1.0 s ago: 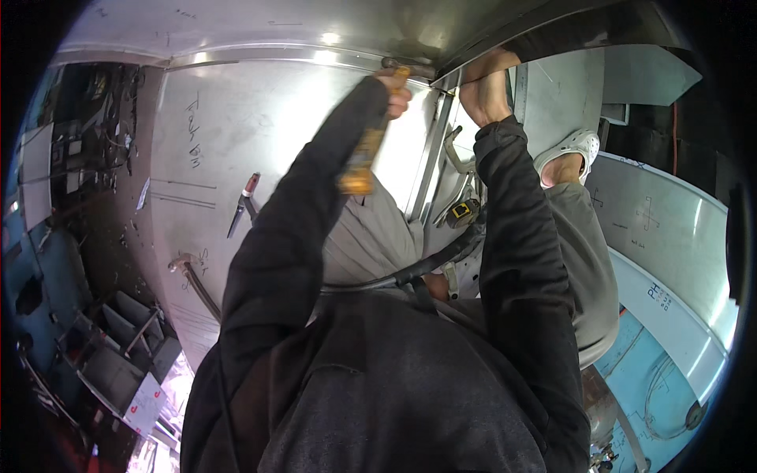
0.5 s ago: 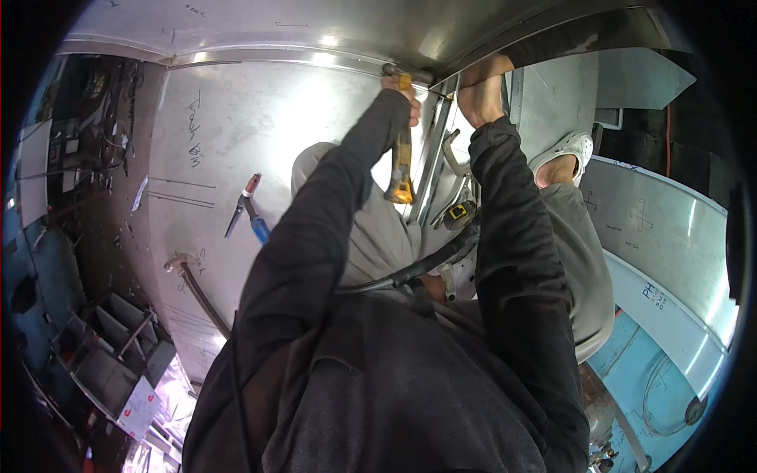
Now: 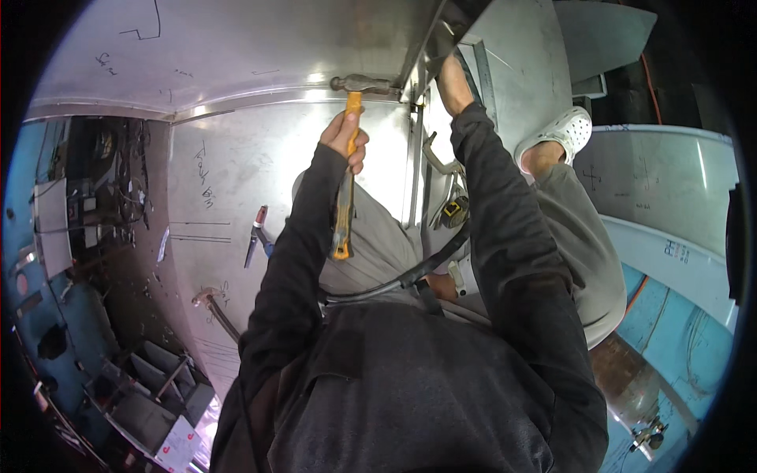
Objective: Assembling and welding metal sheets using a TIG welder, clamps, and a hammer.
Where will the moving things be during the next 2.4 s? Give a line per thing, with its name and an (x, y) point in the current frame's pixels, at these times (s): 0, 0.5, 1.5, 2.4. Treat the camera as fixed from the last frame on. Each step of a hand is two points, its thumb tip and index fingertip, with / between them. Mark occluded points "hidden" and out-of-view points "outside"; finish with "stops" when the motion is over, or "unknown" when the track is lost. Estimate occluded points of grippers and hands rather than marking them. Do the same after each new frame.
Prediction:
ball-peen hammer with yellow handle: (349, 156) (330, 241) (315, 235) hidden
left hand: (354, 115)/(362, 113) (343, 238)/(338, 231) (313, 213)/(321, 204) unknown
right hand: (446, 38)/(421, 45) (477, 50)/(460, 53) (451, 72)/(457, 62) unknown

